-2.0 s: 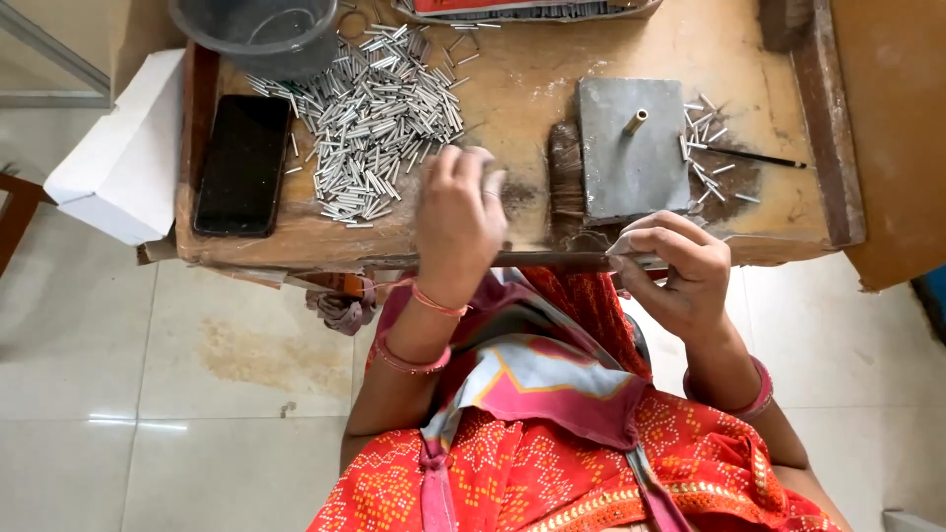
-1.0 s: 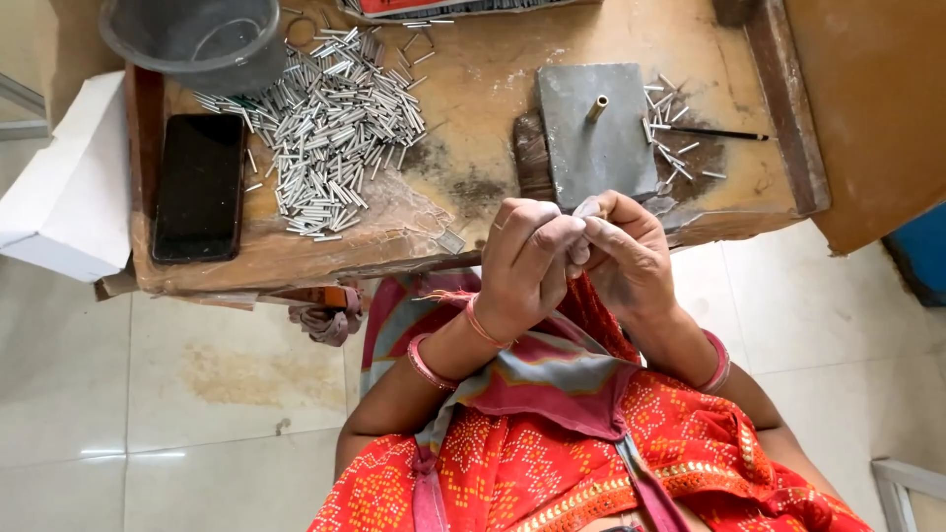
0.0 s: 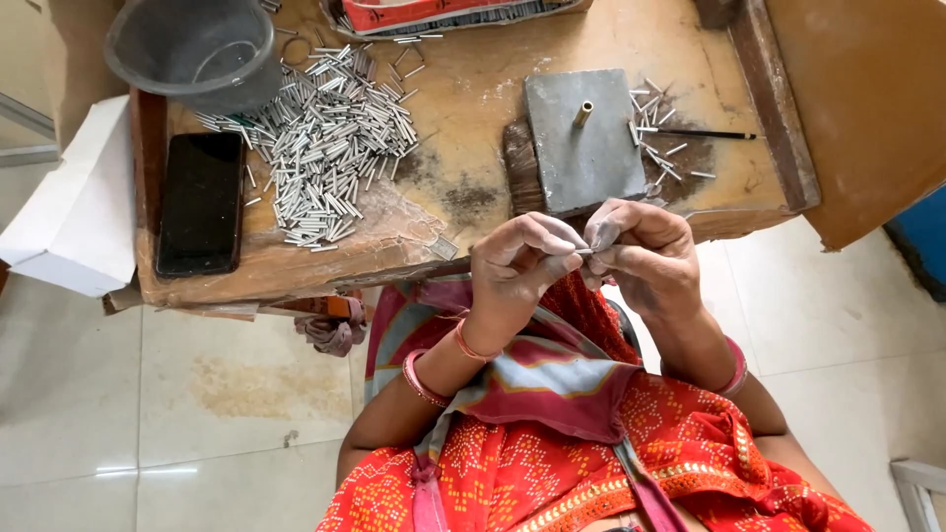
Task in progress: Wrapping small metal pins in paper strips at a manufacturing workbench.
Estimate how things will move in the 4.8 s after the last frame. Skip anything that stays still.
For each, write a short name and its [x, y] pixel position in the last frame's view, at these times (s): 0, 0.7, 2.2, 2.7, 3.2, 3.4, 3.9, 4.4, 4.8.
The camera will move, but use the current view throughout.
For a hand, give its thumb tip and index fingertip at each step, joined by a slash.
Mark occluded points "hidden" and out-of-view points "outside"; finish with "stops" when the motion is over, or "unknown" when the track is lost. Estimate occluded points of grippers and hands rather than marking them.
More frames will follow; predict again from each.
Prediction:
small silver metal pin: [582, 251] [575, 242] [582, 214] [679, 154] hidden hidden hidden hidden hidden
thin brown paper strip: [590, 253] [579, 242] [582, 214] [679, 154] hidden hidden hidden hidden hidden
thin brown paper strip: hidden hidden hidden hidden hidden hidden [533, 209] [576, 235] [567, 229]
left hand: [576, 258]/[568, 253] [569, 249]/[556, 242] [582, 223]/[573, 233] [584, 214]/[519, 131] [477, 140]/[508, 107] [528, 177]/[524, 172] [525, 215]/[522, 206] [567, 237]/[570, 228] [561, 230]/[558, 231]
right hand: [606, 253]/[606, 246] [583, 257]/[591, 215] [588, 221]/[598, 214] [679, 155]/[697, 138] [539, 217]/[536, 198] [543, 215]/[539, 203] [544, 213]/[543, 201] [583, 237]/[572, 238] [575, 239]/[582, 221]

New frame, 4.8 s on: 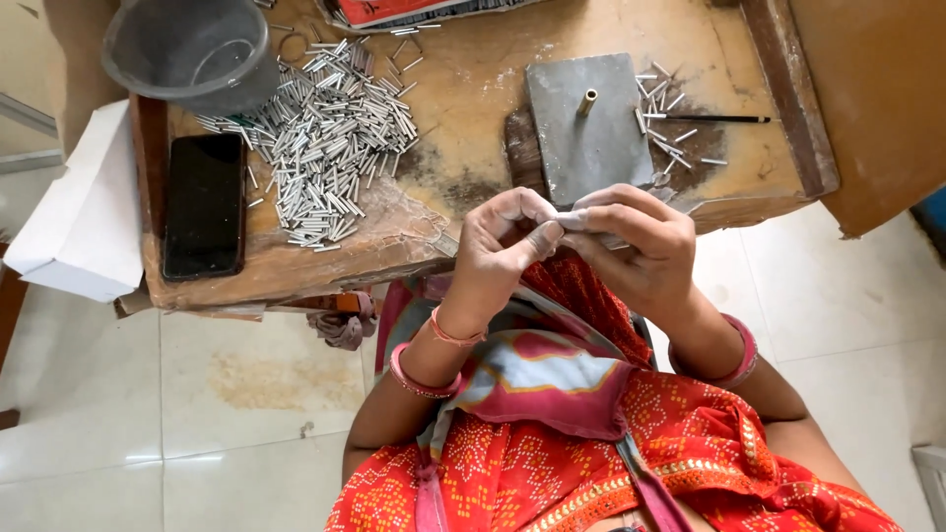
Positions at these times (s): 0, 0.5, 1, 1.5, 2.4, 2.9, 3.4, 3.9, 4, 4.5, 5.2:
small silver metal pin: hidden hidden [517, 201] [536, 212] [576, 235] [580, 241] [581, 242] [568, 233] [569, 234] [580, 244] [577, 246]
thin brown paper strip: [562, 226] [560, 236] [563, 227] [577, 222] [585, 237] [587, 242] [586, 243] [573, 232] [574, 234] [583, 243] [577, 246]
left hand: [557, 226]/[553, 228] [419, 153]/[418, 140] [513, 209]/[518, 198] [560, 234]/[565, 224] [568, 245]/[555, 238] [575, 248]/[559, 244] [576, 249]/[561, 245] [566, 238]/[553, 235] [568, 243]/[554, 236] [571, 246]/[565, 245] [574, 252]/[556, 248]
right hand: [570, 236]/[577, 218] [566, 239]/[570, 229] [567, 233]/[575, 221] [596, 212]/[584, 216] [610, 245]/[609, 242] [606, 245]/[604, 238] [606, 243]/[602, 238] [588, 238]/[585, 229] [580, 243]/[582, 213] [593, 247]/[599, 228] [588, 246]/[593, 231]

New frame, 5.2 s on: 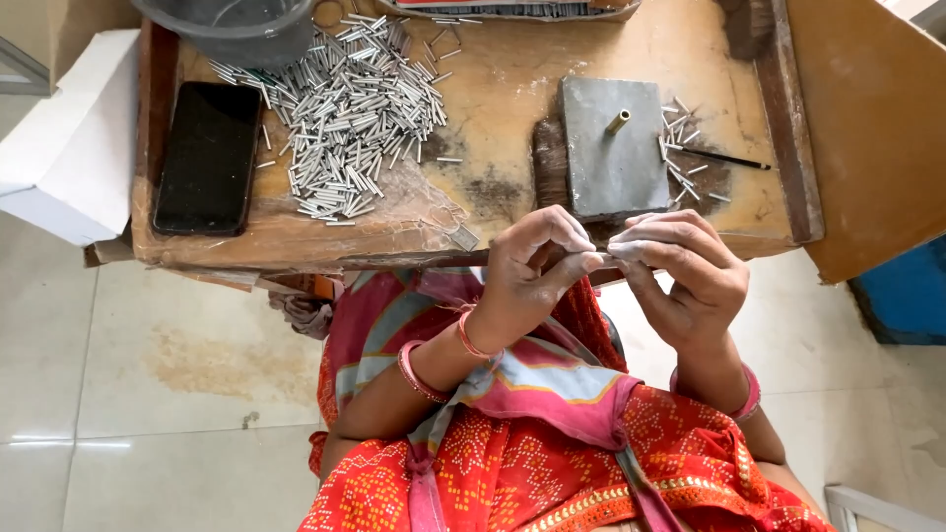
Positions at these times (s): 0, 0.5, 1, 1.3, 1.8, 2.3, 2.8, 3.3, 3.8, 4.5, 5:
small silver metal pin: [603, 256] [602, 245] [673, 150] hidden hidden hidden hidden hidden hidden hidden hidden
small silver metal pin: [449, 160] [449, 160] [449, 160] [449, 160] [449, 160] [449, 160] [449, 160] [449, 160] [449, 160] [449, 160] [510, 180]
thin brown paper strip: [603, 256] [602, 245] [673, 150] hidden hidden hidden hidden hidden hidden hidden hidden
thin brown paper strip: hidden hidden hidden hidden hidden hidden [546, 180] [591, 210] [590, 226] [546, 227] [571, 223]
left hand: [598, 261]/[581, 255] [597, 248]/[584, 254] [561, 144]/[558, 106] [557, 152]/[552, 130] [525, 113]/[548, 104] [540, 142]/[537, 138] [540, 189]/[540, 175] [572, 221]/[588, 188] [581, 224]/[580, 223] [543, 225]/[539, 224] [457, 156]/[457, 155]
right hand: [613, 257]/[623, 242] [604, 251]/[613, 238] [684, 157]/[686, 157] [671, 160]/[684, 148] [550, 214]/[548, 201] [553, 182]/[549, 158] [556, 193]/[555, 177] [600, 208]/[596, 208] [594, 230]/[605, 219] [553, 237]/[560, 215] [579, 223]/[586, 216]

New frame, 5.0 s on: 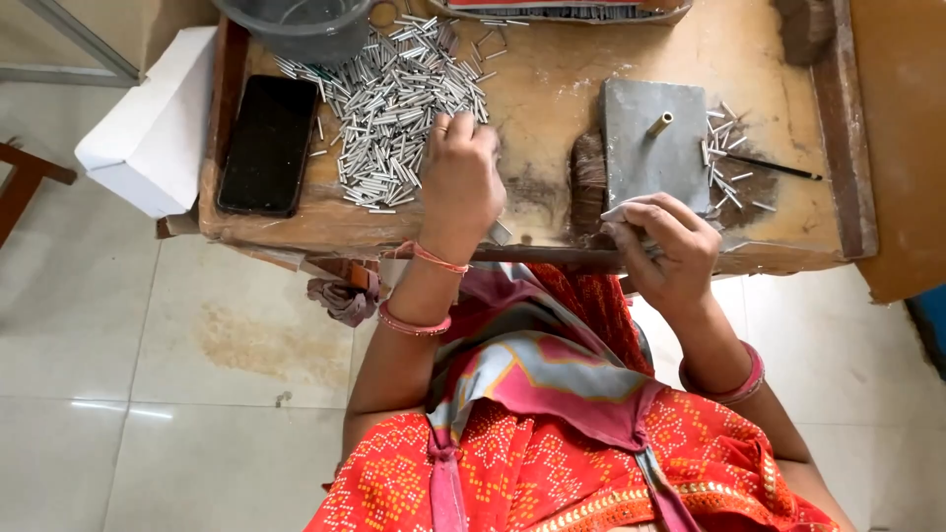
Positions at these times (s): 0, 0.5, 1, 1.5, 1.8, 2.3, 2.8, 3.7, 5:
small silver metal pin: [548, 174] [625, 204] [631, 217] [637, 231] [640, 240] [631, 234] [628, 241] [626, 244] hidden
thin brown paper strip: [606, 222] [623, 212] [626, 233] [639, 237] [640, 244] [631, 238] [631, 244] [628, 247] hidden
left hand: [496, 151]/[496, 150] [605, 212]/[616, 202] [611, 234]/[625, 220] [619, 242]/[610, 230] [626, 250]/[614, 242] [620, 245]/[610, 240] [615, 243]/[608, 248] [626, 250]/[612, 252] [574, 100]/[605, 99]
right hand: [614, 222]/[621, 215] [629, 220]/[630, 215] [645, 228]/[640, 219] [655, 248]/[657, 242] [656, 248]/[658, 239] [639, 239]/[642, 225] [643, 251]/[653, 228] [635, 247]/[647, 242] [643, 179]/[643, 173]

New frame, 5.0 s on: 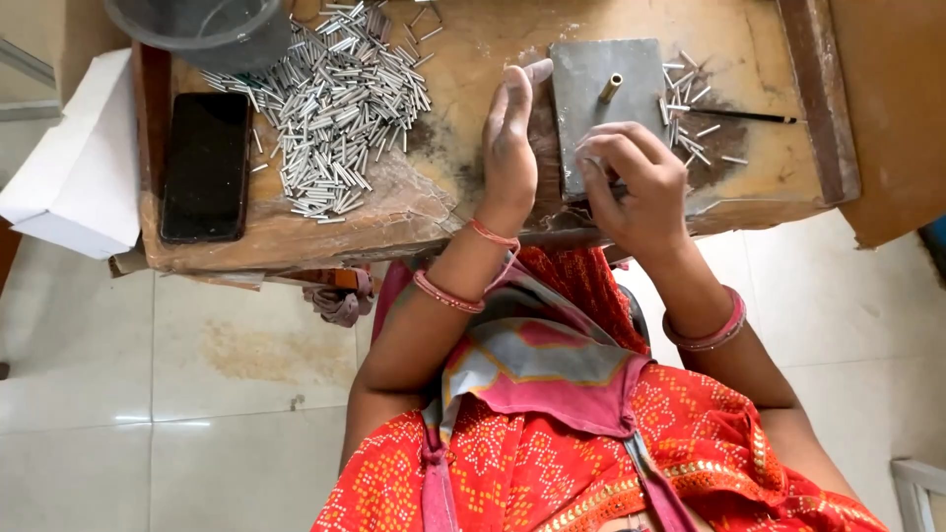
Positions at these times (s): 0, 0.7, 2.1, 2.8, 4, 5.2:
thin brown paper strip: hidden [537, 145] [560, 210] [567, 201] [601, 221] [586, 213]
left hand: [507, 72]/[548, 62] [532, 156]/[530, 133] [524, 186]/[526, 187] [528, 197]/[544, 182] [579, 228]/[568, 221] [571, 217]/[561, 213]
right hand: [592, 150]/[591, 143] [549, 152]/[548, 135] [571, 207]/[572, 196] [572, 207]/[582, 195] [618, 226]/[616, 219] [602, 217]/[597, 199]

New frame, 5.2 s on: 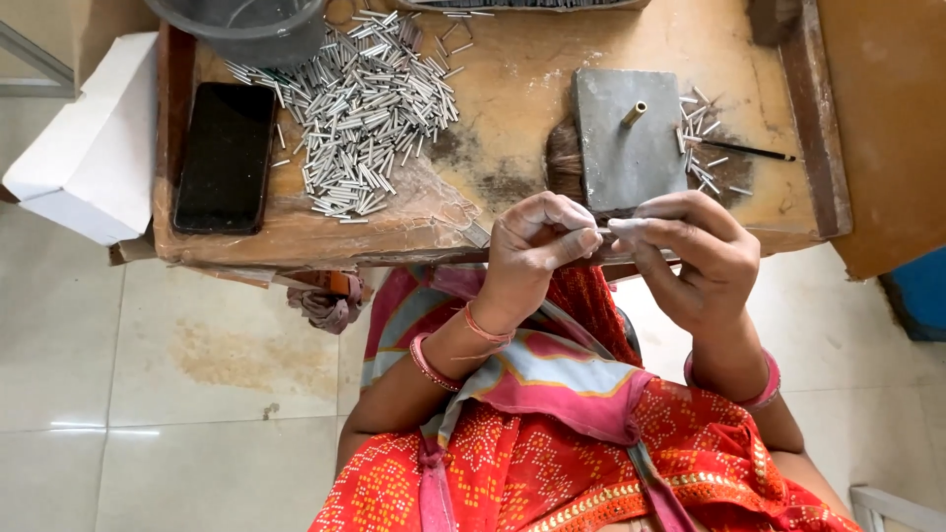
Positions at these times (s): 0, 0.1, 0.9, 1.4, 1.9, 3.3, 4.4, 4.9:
small silver metal pin: [603, 229] [602, 232] [609, 235] [603, 197] hidden hidden hidden hidden
thin brown paper strip: [608, 231] [605, 232] [609, 235] [603, 197] hidden hidden hidden hidden
thin brown paper strip: hidden hidden hidden hidden hidden [568, 172] [544, 194] [551, 217]
left hand: [591, 234]/[581, 230] [594, 235]/[585, 236] [593, 233]/[591, 245] [585, 198]/[574, 221] [611, 216]/[555, 131] [553, 181]/[553, 170] [525, 195]/[525, 193] [545, 214]/[542, 209]
right hand: [624, 235]/[622, 217] [622, 234]/[619, 220] [624, 236]/[633, 221] [606, 208]/[613, 195] [726, 150]/[739, 138] [584, 177]/[585, 167] [588, 198]/[596, 189] [561, 233]/[565, 203]

